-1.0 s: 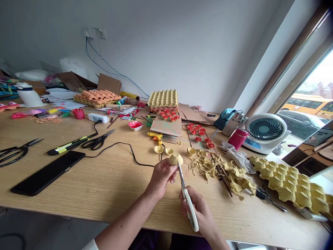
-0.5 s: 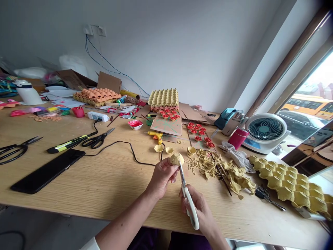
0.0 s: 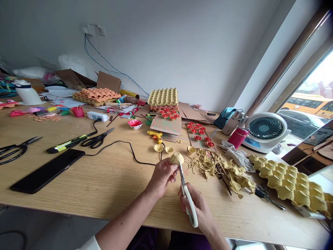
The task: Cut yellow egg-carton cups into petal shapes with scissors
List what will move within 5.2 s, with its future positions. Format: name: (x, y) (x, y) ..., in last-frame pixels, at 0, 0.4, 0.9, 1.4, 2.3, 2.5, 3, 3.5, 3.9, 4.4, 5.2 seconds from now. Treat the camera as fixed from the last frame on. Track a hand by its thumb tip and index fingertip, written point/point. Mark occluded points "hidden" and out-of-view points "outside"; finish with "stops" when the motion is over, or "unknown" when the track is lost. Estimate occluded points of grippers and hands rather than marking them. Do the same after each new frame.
white-handled scissors: (186, 194) (186, 194) (186, 192) (187, 192) (186, 195) (187, 195) (187, 195) (186, 193) (187, 192) (183, 193) (179, 194)
yellow egg-carton cup: (177, 159) (177, 159) (177, 158) (170, 154) (175, 157) (176, 158) (177, 160) (176, 159) (176, 159) (175, 160) (170, 154)
left hand: (179, 166)/(176, 167) (179, 166)/(176, 166) (180, 165)/(177, 165) (170, 160)/(170, 159) (177, 163)/(174, 165) (179, 164)/(175, 165) (179, 166)/(176, 167) (179, 165)/(176, 166) (179, 165)/(176, 165) (185, 167)/(179, 170) (171, 158)/(170, 159)
right hand: (183, 194)/(180, 198) (183, 192)/(182, 201) (183, 192)/(186, 203) (184, 195)/(182, 202) (181, 195)/(181, 202) (182, 196)/(180, 201) (183, 195)/(180, 200) (184, 193)/(184, 203) (183, 191)/(186, 203) (180, 192)/(186, 203) (175, 198)/(181, 205)

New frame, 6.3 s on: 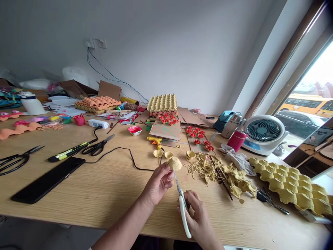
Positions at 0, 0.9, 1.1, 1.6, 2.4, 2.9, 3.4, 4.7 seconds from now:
yellow egg-carton cup: (174, 164) (175, 166) (176, 167) (176, 166) (176, 167) (168, 161) (165, 162) (175, 165)
left hand: (170, 167)/(170, 168) (172, 174)/(171, 172) (173, 173)/(172, 172) (173, 171)/(172, 171) (174, 171)/(175, 169) (164, 165)/(166, 165) (160, 164)/(163, 164) (172, 172)/(174, 170)
right hand: (179, 204)/(185, 213) (180, 210)/(180, 209) (181, 207)/(179, 208) (181, 205)/(180, 208) (183, 202)/(185, 211) (179, 207)/(182, 215) (179, 207)/(180, 214) (181, 203)/(184, 211)

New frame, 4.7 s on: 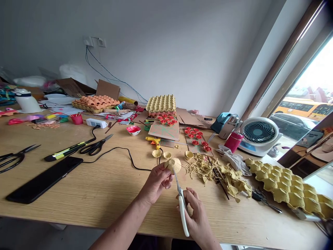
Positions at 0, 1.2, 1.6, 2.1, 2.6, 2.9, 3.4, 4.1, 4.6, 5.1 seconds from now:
white-handled scissors: (181, 200) (181, 200) (182, 200) (180, 199) (187, 196) (192, 186) (181, 178) (183, 169) (183, 175) (186, 175)
yellow egg-carton cup: (174, 165) (175, 166) (175, 167) (171, 163) (168, 161) (148, 151) (148, 157) stops
left hand: (172, 171)/(173, 169) (173, 172)/(173, 169) (172, 171)/(173, 168) (169, 167)/(171, 165) (168, 166)/(167, 165) (148, 156)/(145, 159) (149, 159)/(149, 159) (150, 160)/(150, 153) (150, 163)/(149, 151) (152, 160)/(154, 151)
right hand: (180, 202)/(183, 210) (179, 202)/(178, 207) (180, 201)/(180, 209) (178, 202)/(181, 211) (184, 201)/(182, 205) (190, 190)/(186, 194) (184, 188)/(183, 186) (185, 176)/(184, 175) (183, 183)/(183, 179) (186, 184)/(186, 176)

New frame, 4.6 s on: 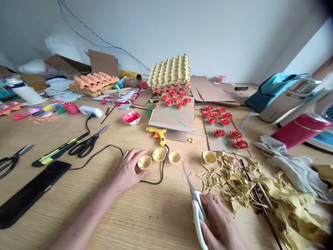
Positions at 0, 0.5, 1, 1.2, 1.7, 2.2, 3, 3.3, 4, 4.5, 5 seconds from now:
white-handled scissors: (196, 202) (202, 199) (202, 184) (200, 184) (198, 189) (203, 233) (174, 215) (189, 203) (199, 184) (209, 188) (204, 191)
small yellow egg-carton cup: (174, 158) (174, 158) (174, 158) (174, 158) (174, 158) (174, 158) (158, 156) (156, 157) (169, 172) (185, 194) (179, 201)
left hand: (150, 169)/(148, 152) (151, 167)/(154, 153) (151, 186)/(158, 181) (152, 195)/(153, 204) (141, 184)/(146, 188) (176, 165)/(178, 163) (155, 161)/(154, 161) (154, 164)/(152, 163) (162, 179)/(162, 173) (176, 200)/(180, 195) (179, 206)/(176, 204)
right hand: (197, 219)/(196, 210) (201, 217)/(202, 204) (204, 196)/(203, 190) (201, 194)/(201, 188) (202, 200)/(203, 191) (211, 246)/(208, 237) (182, 223)/(186, 224) (190, 209)/(194, 209) (191, 195)/(191, 187) (192, 211)/(193, 187) (191, 205)/(195, 196)

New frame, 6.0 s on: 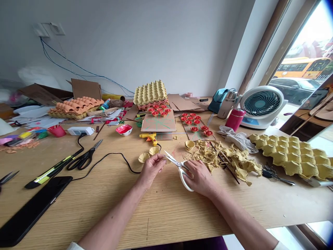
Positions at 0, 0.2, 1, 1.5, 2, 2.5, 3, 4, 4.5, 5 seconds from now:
white-handled scissors: (181, 168) (180, 167) (179, 170) (179, 171) (179, 172) (179, 174) (179, 176) (190, 161) (182, 163) (191, 156)
small yellow egg-carton cup: (163, 159) (163, 159) (166, 164) (166, 166) (165, 166) (167, 166) (165, 168) (172, 172) (174, 173) (176, 168)
left hand: (167, 160)/(165, 161) (168, 161)/(166, 161) (172, 166)/(170, 164) (173, 166)/(171, 166) (172, 166)/(171, 166) (172, 167)/(172, 166) (171, 169)/(170, 169) (171, 171)/(172, 166) (177, 177)/(177, 166) (178, 174)/(178, 161)
right hand: (183, 173)/(186, 174) (182, 173)/(184, 171) (181, 176)/(182, 169) (180, 179)/(183, 171) (181, 180)/(186, 177) (181, 180)/(186, 178) (182, 181)/(186, 181) (189, 163)/(186, 172) (177, 173)/(180, 172) (182, 168)/(184, 162)

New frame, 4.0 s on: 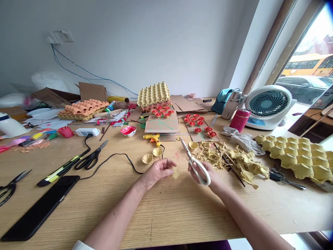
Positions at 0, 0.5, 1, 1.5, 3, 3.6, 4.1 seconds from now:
white-handled scissors: (193, 162) (185, 164) (194, 157) (192, 158) (182, 172) stops
small yellow egg-carton cup: (175, 173) (178, 174) (180, 169) (179, 172) (167, 156) (170, 158) (171, 158)
left hand: (175, 172)/(175, 167) (180, 178)/(180, 167) (181, 175)/(181, 162) (174, 169)/(180, 160) (171, 160)/(167, 161) (176, 164)/(173, 164) (177, 165)/(175, 164)
right hand: (192, 164)/(189, 173) (180, 174)/(183, 173) (186, 169)/(187, 163) (185, 170)/(186, 165) (179, 178)/(182, 181) stops

